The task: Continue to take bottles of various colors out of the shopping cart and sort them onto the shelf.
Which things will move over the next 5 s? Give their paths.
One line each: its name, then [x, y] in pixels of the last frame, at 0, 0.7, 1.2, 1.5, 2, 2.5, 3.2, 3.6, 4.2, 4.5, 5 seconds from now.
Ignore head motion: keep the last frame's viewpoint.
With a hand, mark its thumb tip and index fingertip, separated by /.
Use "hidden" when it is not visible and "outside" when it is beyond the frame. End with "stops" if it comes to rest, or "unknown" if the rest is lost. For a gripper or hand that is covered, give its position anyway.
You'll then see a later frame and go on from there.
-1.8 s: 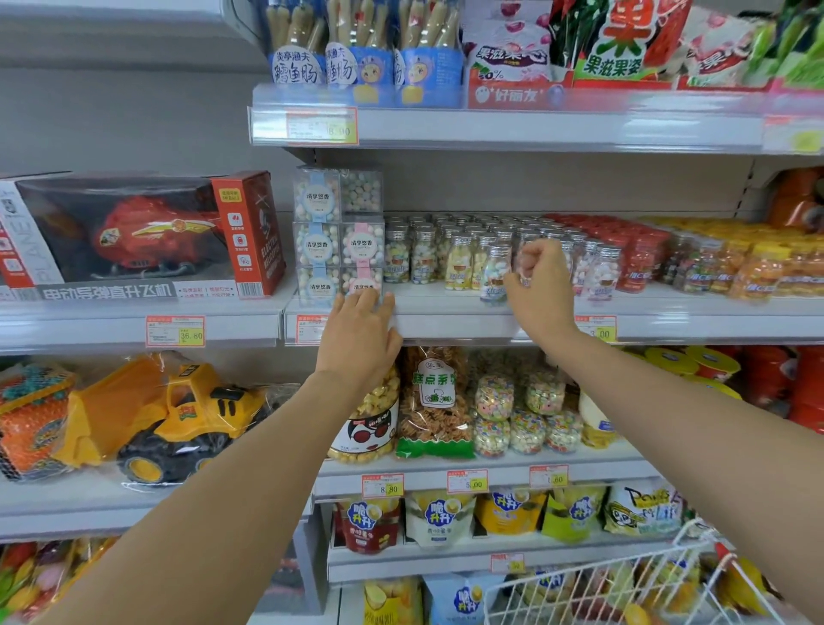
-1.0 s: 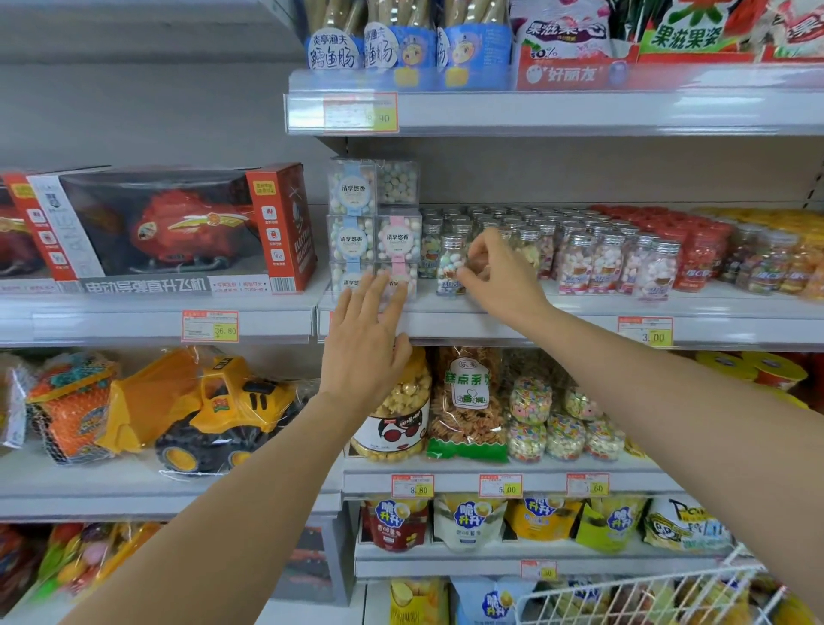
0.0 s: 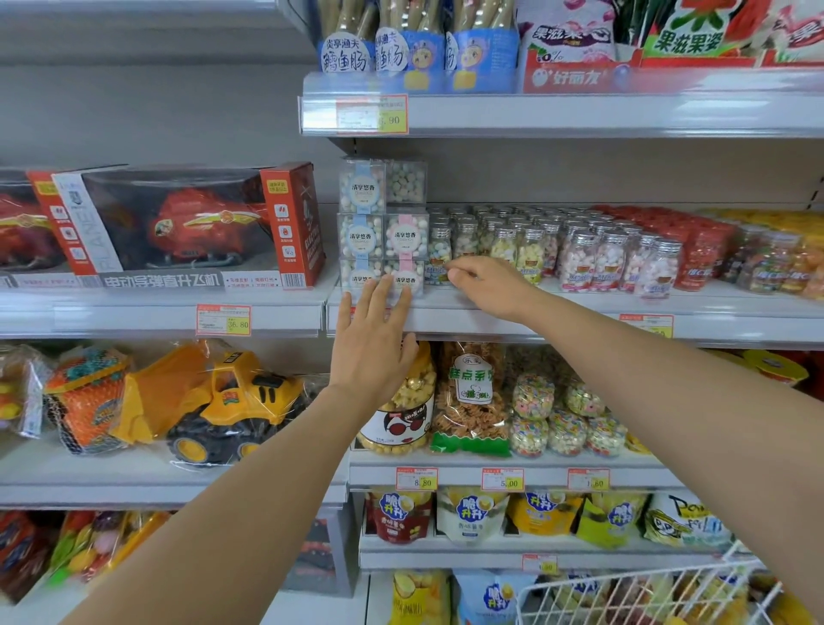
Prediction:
left hand: [413, 325]/[407, 282] [582, 524]/[579, 507] [597, 622]/[587, 558] outside/[578, 570] outside outside outside outside outside outside outside
right hand: [448, 269]/[443, 264] [643, 491]/[633, 502] outside outside/[684, 619] outside outside outside outside outside outside outside

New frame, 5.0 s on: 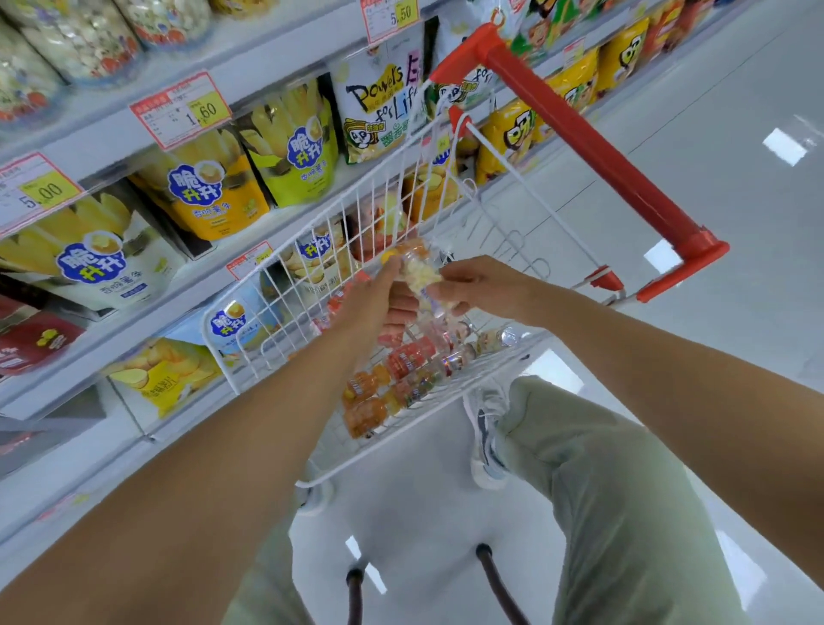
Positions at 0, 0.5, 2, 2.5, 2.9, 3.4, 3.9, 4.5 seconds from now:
silver-capped jar of yellow candies: [420, 276] [569, 330] [711, 304] [722, 294] [728, 284] [760, 298] [739, 289] [727, 289]
silver-capped jar of yellow candies: [498, 339] [498, 339] [498, 339] [498, 339] [498, 339] [605, 299] [602, 299] hidden
white wire shopping cart with red handle: [412, 316] [405, 321] [535, 330] [567, 319] [557, 321] stops
left hand: [401, 258]/[417, 296] [492, 386]/[480, 365] [623, 400]/[621, 371] [654, 377]/[649, 350] [600, 340]/[601, 318] [612, 320]/[613, 283] [601, 308]/[623, 280] [587, 304]/[619, 280]
right hand: [424, 294]/[437, 302] [543, 328]/[564, 308] [674, 306]/[692, 290] [700, 294]/[705, 275] [695, 288]/[717, 267] [725, 303]/[741, 295] [706, 294]/[717, 288] [700, 294]/[707, 289]

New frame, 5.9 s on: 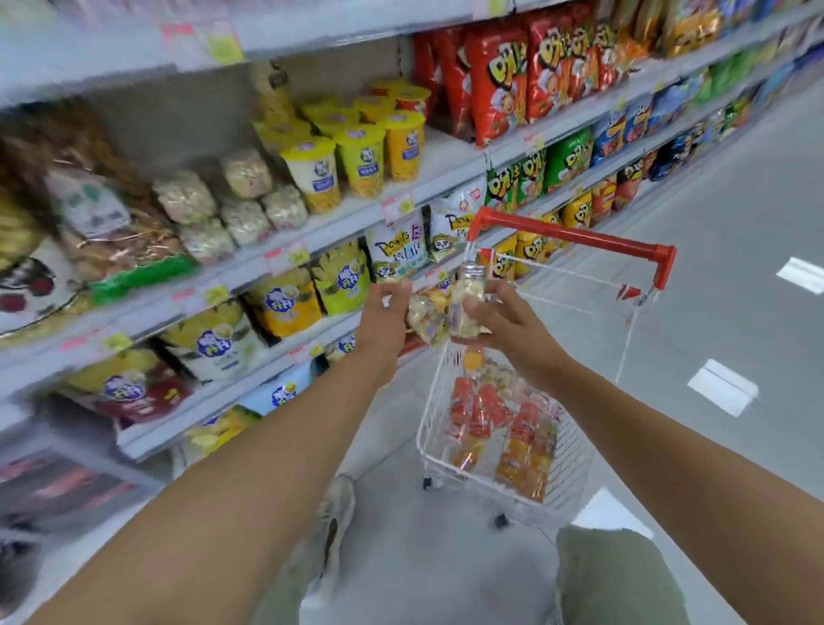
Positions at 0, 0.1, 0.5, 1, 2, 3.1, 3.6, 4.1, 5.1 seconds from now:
silver-capped jar of yellow candies: [467, 302] [419, 304] [249, 215] outside outside outside outside outside hidden
silver-capped jar of yellow candies: [426, 317] [382, 325] [176, 241] outside outside outside outside outside hidden
left hand: [407, 280]/[409, 291] [358, 278]/[369, 293] [188, 236]/[171, 241] outside outside outside outside [179, 157]/[198, 147] [448, 366]/[439, 332]
right hand: [467, 305]/[465, 297] [418, 304]/[417, 297] [254, 210]/[251, 217] outside outside outside outside [227, 113]/[217, 116] [492, 353]/[489, 340]

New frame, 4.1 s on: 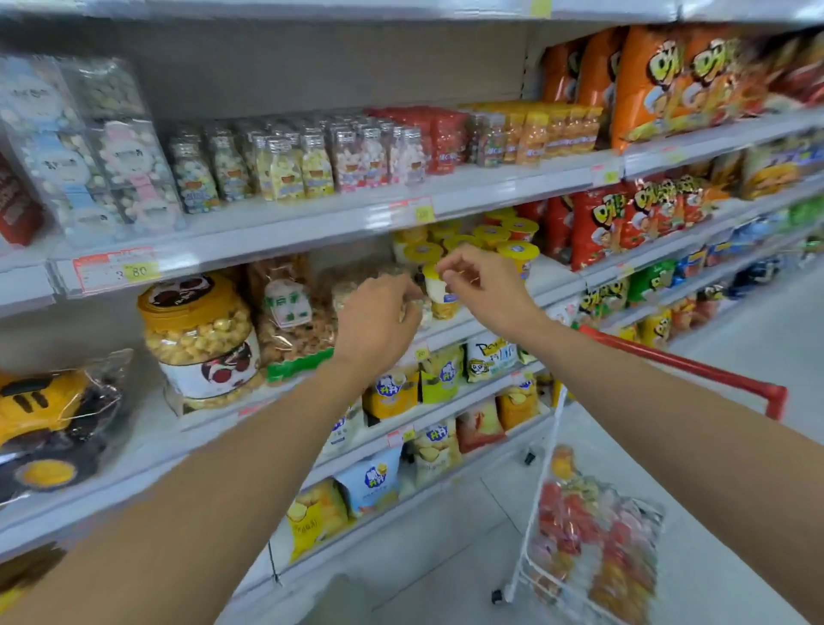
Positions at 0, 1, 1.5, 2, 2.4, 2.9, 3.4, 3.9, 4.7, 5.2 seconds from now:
orange bottle with yellow cap: [563, 463] [563, 463] [564, 465] [589, 462] [594, 486] [572, 519] [567, 531] [567, 527] [593, 404] [618, 281]
orange bottle with yellow cap: [608, 586] [608, 586] [608, 586] [608, 586] [608, 586] [608, 591] [603, 593] [601, 579] [646, 390] [704, 247]
left hand: [411, 302]/[419, 292] [555, 480]/[544, 442] [549, 479]/[542, 443] [578, 471]/[578, 440] [612, 487]/[591, 476] [589, 520]/[566, 509] [581, 533]/[559, 522] [584, 528]/[561, 517] [623, 409]/[606, 406] [697, 257]/[636, 279]
right hand: [448, 274]/[439, 275] [595, 472]/[589, 457] [557, 468]/[556, 452] [594, 445]/[594, 443] [621, 444]/[610, 454] [598, 560]/[602, 551] [589, 557]/[592, 573] [593, 556]/[593, 556] [642, 385]/[634, 381] [692, 244]/[674, 242]

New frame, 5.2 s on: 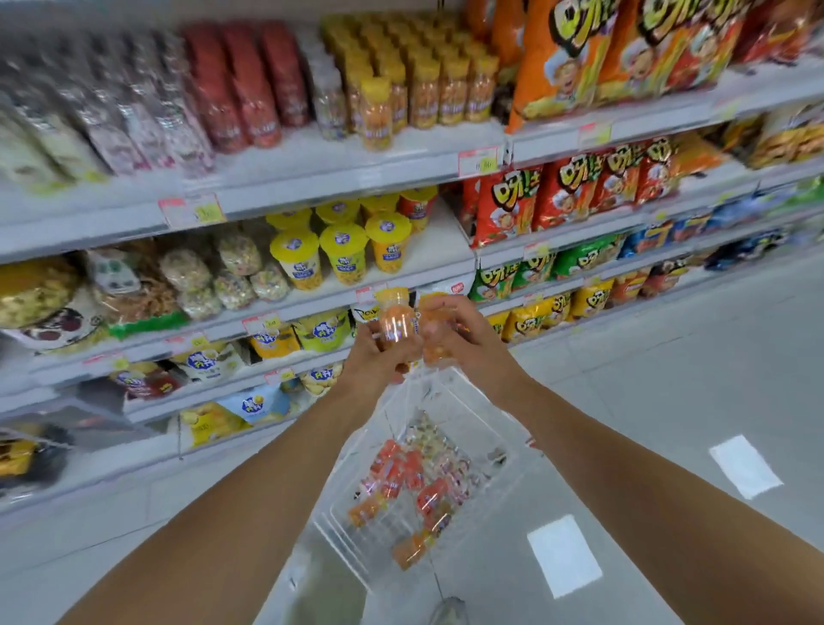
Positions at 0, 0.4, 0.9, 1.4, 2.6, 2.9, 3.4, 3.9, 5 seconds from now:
orange bottle with yellow cap: [397, 320] [350, 226] [355, 134] [360, 116] [423, 134] [451, 90] [434, 104] [429, 104] [426, 98]
orange bottle with yellow cap: [436, 327] [388, 234] [415, 109] [409, 99] [400, 106] stops
left hand: [431, 334]/[400, 328] [356, 232]/[365, 245] [368, 144]/[351, 139] [377, 129]/[351, 119] [438, 156]/[410, 135] [398, 133]/[380, 113] [379, 124]/[350, 114] [370, 126]/[335, 116] [369, 186]/[358, 178]
right hand: [428, 321]/[425, 308] [384, 227]/[378, 211] [412, 121]/[407, 102] [410, 122]/[425, 87] [428, 135]/[420, 129] [457, 90]/[449, 79] [442, 109]/[443, 88] [428, 121]/[435, 95] [425, 173]/[422, 174]

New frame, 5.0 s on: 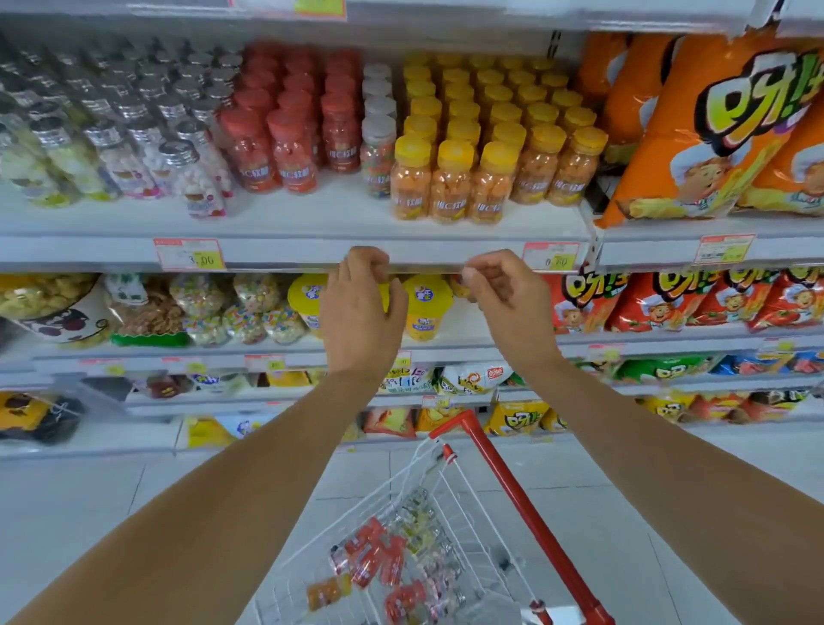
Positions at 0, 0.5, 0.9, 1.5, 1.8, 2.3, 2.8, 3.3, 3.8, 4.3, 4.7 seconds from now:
red bottle with red cap: [364, 537] [364, 537] [364, 537] [360, 542] [363, 542] [361, 580] [350, 585] [353, 583] [352, 583] [326, 529] [290, 413]
red bottle with red cap: [393, 561] [393, 561] [393, 561] [393, 561] [393, 561] [393, 562] [393, 563] [392, 571] [391, 571] [376, 509] [361, 397]
left hand: [393, 277]/[383, 262] [303, 545]/[302, 513] [301, 591]/[298, 544] [303, 598]/[296, 549] [305, 607]/[297, 554] [365, 595]/[350, 571] [354, 599]/[344, 598] [358, 599]/[348, 597] [357, 597]/[344, 592] [340, 545]/[320, 536] [311, 434]/[293, 417]
right hand: [470, 272]/[466, 273] [369, 497]/[366, 500] [362, 545]/[372, 531] [359, 532]/[367, 523] [366, 528]/[370, 525] [365, 566]/[372, 554] [388, 552]/[390, 542] [387, 558]/[383, 547] [380, 563]/[382, 551] [365, 512]/[375, 484] [344, 403]/[355, 362]

